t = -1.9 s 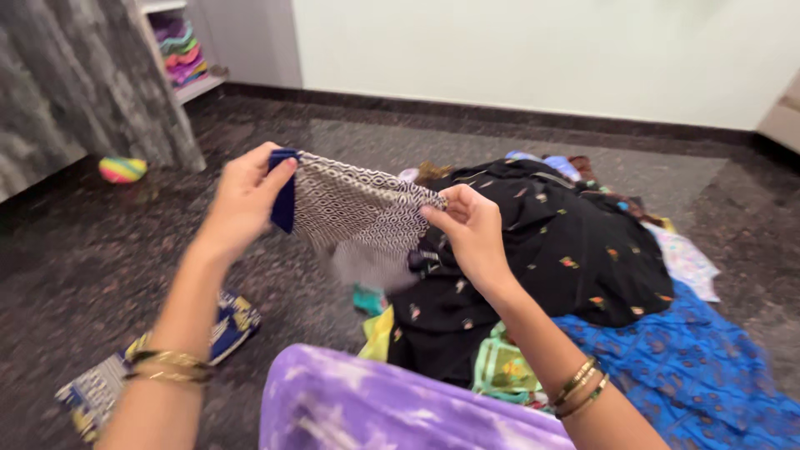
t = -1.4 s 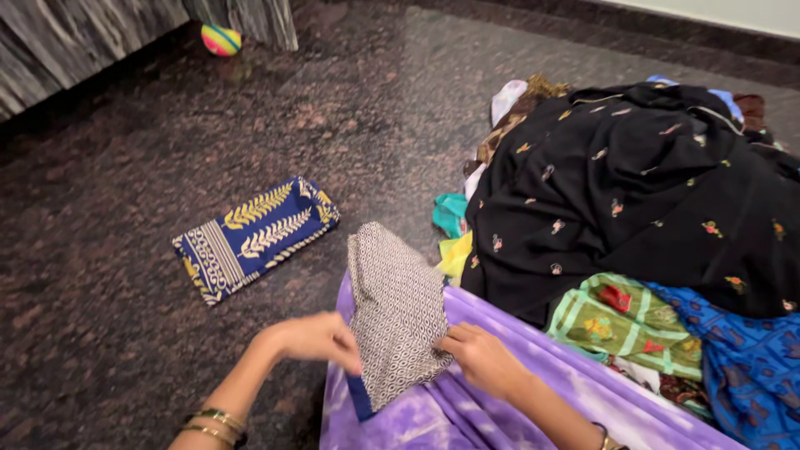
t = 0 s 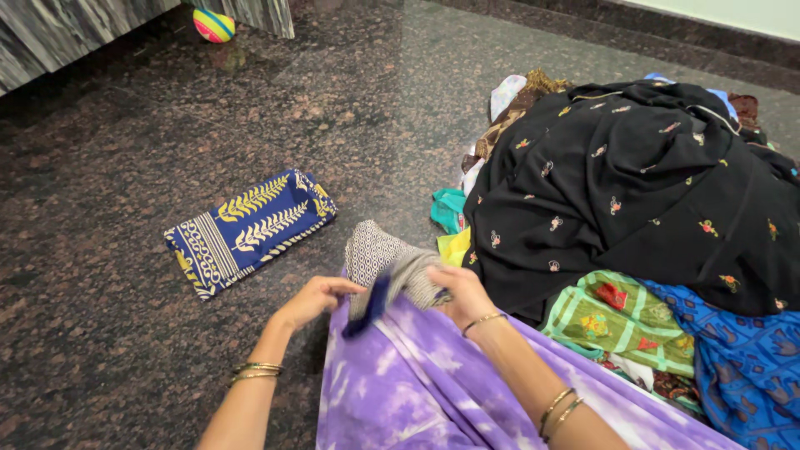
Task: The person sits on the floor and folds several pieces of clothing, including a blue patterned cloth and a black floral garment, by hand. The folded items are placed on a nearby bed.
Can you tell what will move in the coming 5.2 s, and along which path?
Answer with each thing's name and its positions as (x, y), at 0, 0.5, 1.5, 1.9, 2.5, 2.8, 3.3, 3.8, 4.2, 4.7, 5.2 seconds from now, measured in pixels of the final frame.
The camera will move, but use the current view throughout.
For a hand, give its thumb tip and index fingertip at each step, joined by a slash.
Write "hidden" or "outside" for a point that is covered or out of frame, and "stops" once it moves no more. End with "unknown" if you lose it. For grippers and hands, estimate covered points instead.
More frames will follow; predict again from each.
black-and-white patterned cloth with navy trim: (392, 273) (397, 276) (417, 293) (391, 275) (305, 224) (314, 163) (351, 214) (336, 240) (332, 246) (336, 238) (328, 224)
navy cloth with yellow and white leaf pattern: (251, 231) (251, 231) (251, 231) (251, 231) (251, 231) (238, 193) (245, 200) (250, 207) (251, 209) (250, 206) (245, 203)
left hand: (340, 309)/(365, 292) (376, 268)/(361, 260) (401, 304)/(400, 306) (300, 235)/(326, 233) (270, 208)/(246, 193) (255, 217)/(245, 212) (266, 232)/(275, 222) (262, 233)/(274, 218) (255, 235)/(274, 217) (256, 231)/(275, 214) (220, 189)/(246, 170)
right hand: (435, 274)/(424, 271) (434, 326)/(428, 312) (413, 341)/(403, 292) (408, 256)/(399, 257) (307, 202)/(299, 206) (319, 148)/(320, 149) (358, 210)/(360, 204) (357, 228)/(347, 223) (328, 222)/(324, 207) (343, 259)/(319, 235) (336, 214)/(344, 196)

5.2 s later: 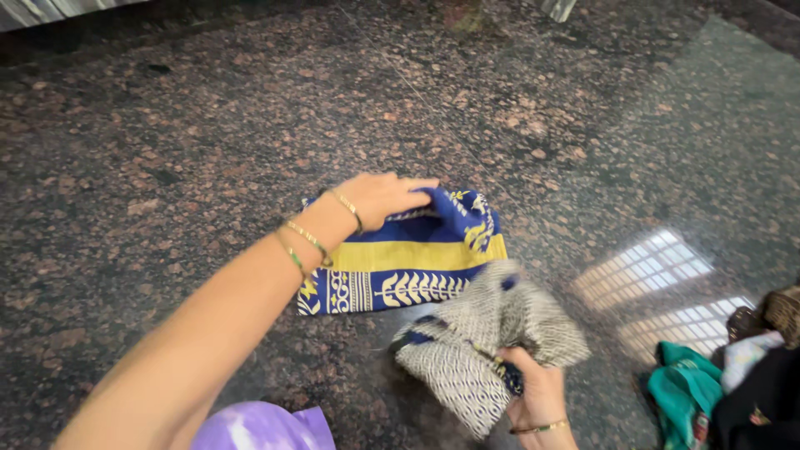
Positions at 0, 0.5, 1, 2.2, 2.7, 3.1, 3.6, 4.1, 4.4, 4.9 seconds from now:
black-and-white patterned cloth with navy trim: (490, 340) (413, 247) hidden hidden hidden hidden hidden hidden hidden hidden
navy cloth with yellow and white leaf pattern: (402, 250) (413, 204) (412, 251) (339, 275) hidden hidden hidden hidden hidden hidden
left hand: (382, 209)/(425, 201) (406, 161)/(458, 158) (407, 297)/(455, 295) (304, 299)/(306, 293) unknown
right hand: (512, 339)/(533, 312) (392, 298)/(368, 245) (411, 308)/(417, 292) (388, 286)/(383, 262) unknown

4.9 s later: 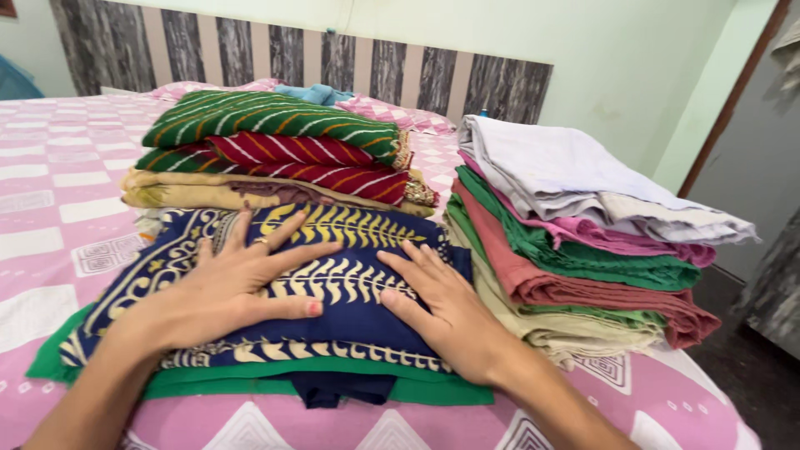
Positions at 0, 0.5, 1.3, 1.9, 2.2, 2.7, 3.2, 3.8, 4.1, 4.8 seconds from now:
navy cloth with yellow and white leaf pattern: (294, 288) (392, 261) hidden hidden hidden hidden hidden hidden hidden hidden
left hand: (317, 309)/(328, 246) (575, 395)/(558, 311) unknown
right hand: (388, 299)/(384, 254) outside/(599, 388) unknown

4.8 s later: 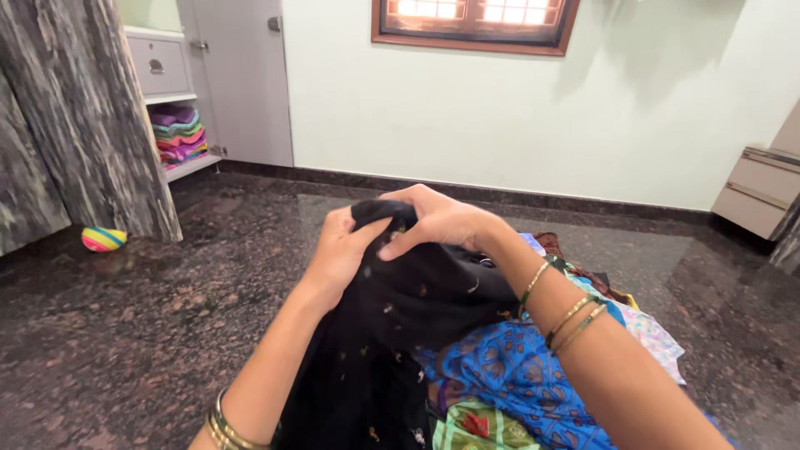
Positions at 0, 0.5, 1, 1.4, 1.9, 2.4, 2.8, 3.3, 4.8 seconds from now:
black floral garment: (381, 312) (384, 295) (404, 303) (410, 298) (477, 245) (468, 267) (453, 300) (498, 276) (475, 302)
left hand: (388, 220)/(399, 216) (344, 217)/(346, 215) (323, 235)/(333, 231) (264, 258)/(266, 257) (311, 220)/(317, 213) (292, 105)/(293, 96) (459, 90)/(443, 87) (454, 105)/(460, 81) (482, 123)/(483, 109)
right hand: (389, 258)/(366, 227) (520, 203)/(513, 199) (528, 259)/(537, 249) (648, 200)/(647, 204) (729, 83)/(728, 55) (789, 107)/(763, 101) (606, 130)/(600, 129) (571, 19)/(560, 29) (504, 155)/(498, 74)

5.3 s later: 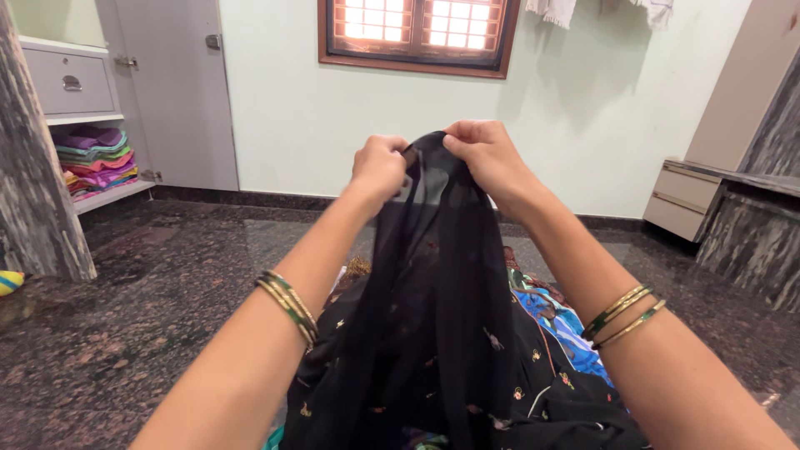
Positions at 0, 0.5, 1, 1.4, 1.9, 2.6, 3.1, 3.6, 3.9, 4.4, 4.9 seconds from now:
black floral garment: (431, 319) (414, 325) (423, 283) (402, 338) (416, 351) (437, 326) (400, 362) (384, 306) (415, 322) (397, 342) (400, 370)
left hand: (414, 154)/(417, 155) (434, 161)/(432, 161) (286, 208)/(285, 207) (282, 178)/(303, 176) (414, 214)/(399, 212) (261, 217)/(273, 203) (351, 234)/(347, 233) (253, 229)/(260, 207) (200, 235)/(192, 228) (346, 228)/(365, 206) (348, 248)/(352, 224)
right hand: (444, 140)/(435, 146) (448, 159)/(434, 146) (598, 70)/(582, 56) (562, 156)/(552, 150) (406, 223)/(404, 212) (627, 193)/(617, 191) (348, 251)/(345, 235) (488, 142)/(475, 126) (693, 180)/(676, 172) (383, 262)/(385, 188) (364, 270)/(371, 219)

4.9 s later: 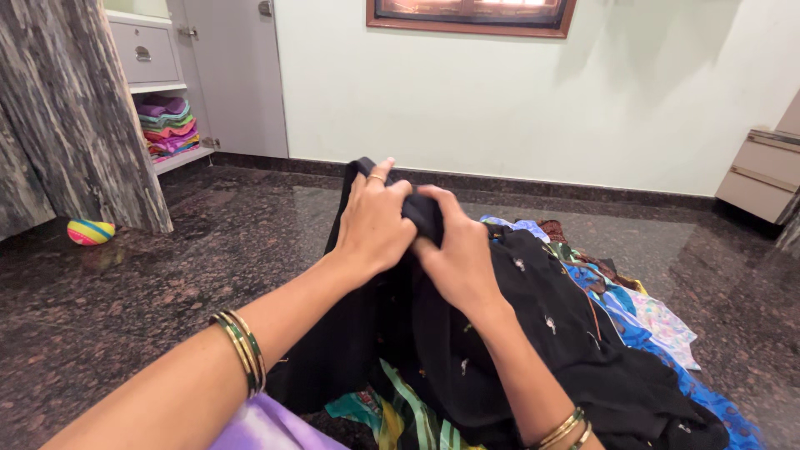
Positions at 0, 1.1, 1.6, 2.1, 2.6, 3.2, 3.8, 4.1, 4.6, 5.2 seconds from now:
black floral garment: (450, 337) (448, 329) (473, 319) (438, 335) (452, 330) (434, 328) (424, 315) (429, 311) (452, 267) (462, 274)
left hand: (402, 217)/(406, 193) (425, 213)/(419, 213) (388, 223)/(394, 218) (445, 225)/(438, 231) (425, 198)/(425, 200) (434, 168)/(441, 181) (328, 132)/(337, 135) (446, 152)/(450, 159) (387, 80)/(392, 87) (260, 104)/(280, 112)
right hand: (418, 238)/(427, 187) (428, 246)/(430, 207) (562, 213)/(556, 193) (430, 246)/(428, 219) (473, 226)/(464, 222) (445, 248)/(453, 249) (615, 140)/(614, 139) (440, 201)/(431, 175) (552, 172)/(546, 171) (560, 205)/(558, 198)

